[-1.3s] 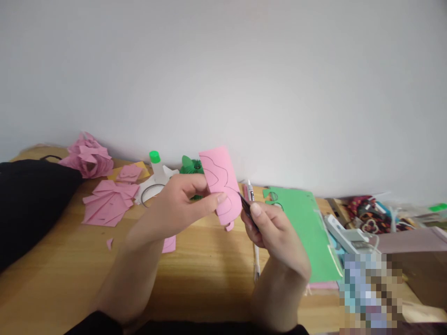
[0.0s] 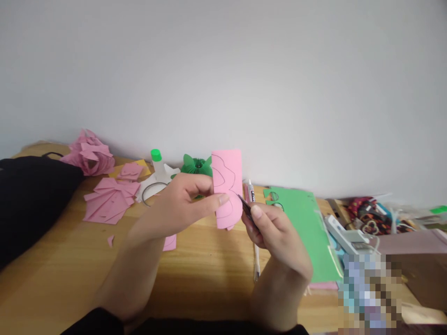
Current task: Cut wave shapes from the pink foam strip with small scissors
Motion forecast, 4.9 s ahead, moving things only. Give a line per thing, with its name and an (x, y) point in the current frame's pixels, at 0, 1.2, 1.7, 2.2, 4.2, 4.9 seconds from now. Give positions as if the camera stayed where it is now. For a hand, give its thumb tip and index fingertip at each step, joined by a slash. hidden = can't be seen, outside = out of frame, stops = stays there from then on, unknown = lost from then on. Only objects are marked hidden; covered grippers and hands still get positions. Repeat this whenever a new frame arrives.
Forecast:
pink foam strip with drawn wavy lines: (228, 188) (229, 190) (230, 191) (231, 192) (230, 200) (230, 203)
small black scissors: (247, 207) (245, 208) (245, 208) (246, 209) (243, 215) (241, 217)
right hand: (250, 204)/(256, 235) (250, 205)/(262, 235) (249, 206)/(259, 236) (249, 205)/(259, 235) (246, 214)/(259, 242) (244, 216)/(260, 240)

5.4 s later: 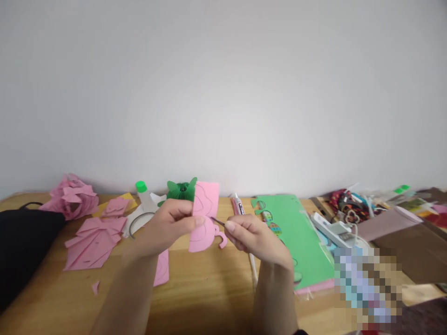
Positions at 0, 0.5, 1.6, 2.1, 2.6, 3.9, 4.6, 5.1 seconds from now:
pink foam strip with drawn wavy lines: (204, 215) (210, 193) (211, 190) (225, 202) (222, 199) stops
small black scissors: (222, 224) (240, 203) (234, 216) (235, 222) (232, 220) (231, 217) (232, 218) (234, 221)
left hand: (203, 219)/(202, 232) (212, 200)/(210, 216) (210, 196)/(210, 209) (222, 207)/(224, 225) (218, 205)/(222, 223) stops
right hand: (225, 222)/(239, 245) (224, 206)/(222, 213) (238, 198)/(224, 225) (228, 209)/(227, 233) (226, 208)/(225, 232) (229, 205)/(230, 229) (229, 206)/(231, 232) (225, 210)/(231, 232)

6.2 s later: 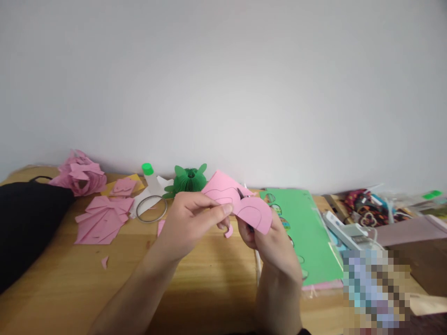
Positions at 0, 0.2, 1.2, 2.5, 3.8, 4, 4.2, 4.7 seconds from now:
pink foam strip with drawn wavy lines: (236, 201) (236, 202) (237, 207) (236, 209) (235, 213) (234, 213) (232, 213) (229, 214)
left hand: (232, 206)/(230, 229) (231, 206)/(230, 227) (225, 201)/(224, 227) (217, 192)/(220, 216) (219, 195)/(223, 214) (219, 195)/(222, 214) (219, 194)/(223, 211) (219, 192)/(226, 205)
right hand: (243, 219)/(254, 239) (243, 219)/(254, 238) (240, 208)/(254, 239) (244, 203)/(244, 233) (246, 202)/(246, 233) (247, 203)/(244, 234) (245, 205)/(245, 236) (244, 207)/(246, 238)

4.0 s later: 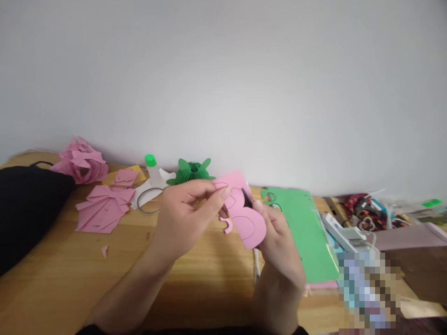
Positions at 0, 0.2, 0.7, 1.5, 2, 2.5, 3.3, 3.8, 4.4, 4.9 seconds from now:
pink foam strip with drawn wavy lines: (240, 209) (238, 209) (235, 210) (227, 213) (226, 217) (221, 220) (220, 223) (221, 223) stops
small black scissors: (249, 202) (247, 204) (246, 208) (244, 214) stops
left hand: (224, 191)/(227, 210) (225, 189)/(228, 208) (225, 187)/(232, 201) (220, 186)/(224, 199) (224, 189)/(222, 207) (222, 189)/(219, 209) (222, 192)/(215, 217) (224, 192)/(220, 213) (225, 196)/(221, 219) (224, 196)/(220, 220)
right hand: (252, 201)/(247, 231) (251, 202)/(248, 233) (250, 204)/(249, 235) (247, 206)/(250, 241) (246, 204)/(250, 238) (244, 208)/(251, 241) stops

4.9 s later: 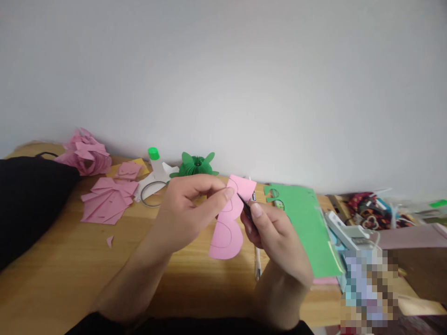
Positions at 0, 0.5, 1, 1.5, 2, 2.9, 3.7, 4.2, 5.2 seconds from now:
pink foam strip with drawn wavy lines: (230, 217) (230, 219) (243, 221) (242, 223) (243, 223) (251, 219) (253, 216) (249, 217) (240, 219)
small black scissors: (247, 210) (247, 210) (253, 207) (253, 208) (253, 207) (253, 197) (252, 195) (253, 198) (252, 207)
left hand: (229, 191)/(225, 214) (230, 191)/(228, 212) (238, 196)/(235, 219) (240, 195)/(238, 219) (239, 195)/(239, 218) (242, 195)/(237, 223) (246, 195)/(240, 222) (241, 195)/(241, 218) (239, 192)/(239, 212)
right hand: (250, 203)/(254, 236) (250, 202)/(254, 238) (255, 199)/(250, 231) (254, 200)/(254, 234) (252, 197)/(251, 231) (258, 197)/(248, 231) (259, 197)/(254, 228) (257, 196)/(248, 230) (254, 199)/(251, 233)

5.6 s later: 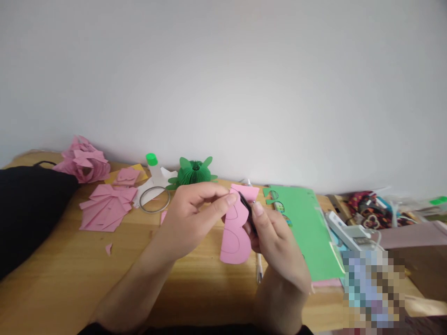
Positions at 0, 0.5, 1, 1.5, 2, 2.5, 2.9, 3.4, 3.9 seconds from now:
pink foam strip with drawn wavy lines: (237, 223) (234, 225) (232, 230) (231, 230) (226, 234) (225, 236) (221, 240) (216, 244) (217, 241)
left hand: (235, 195)/(235, 217) (235, 195)/(233, 217) (234, 201)/(225, 225) (234, 202)/(227, 222) (234, 202)/(227, 223) (232, 203)/(227, 224) (232, 208)/(220, 229) stops
right hand: (251, 202)/(251, 237) (250, 203)/(252, 239) (251, 204)/(254, 238) (250, 205)/(255, 240) (249, 207)/(254, 241) (249, 208)/(254, 240) (246, 210)/(250, 240) stops

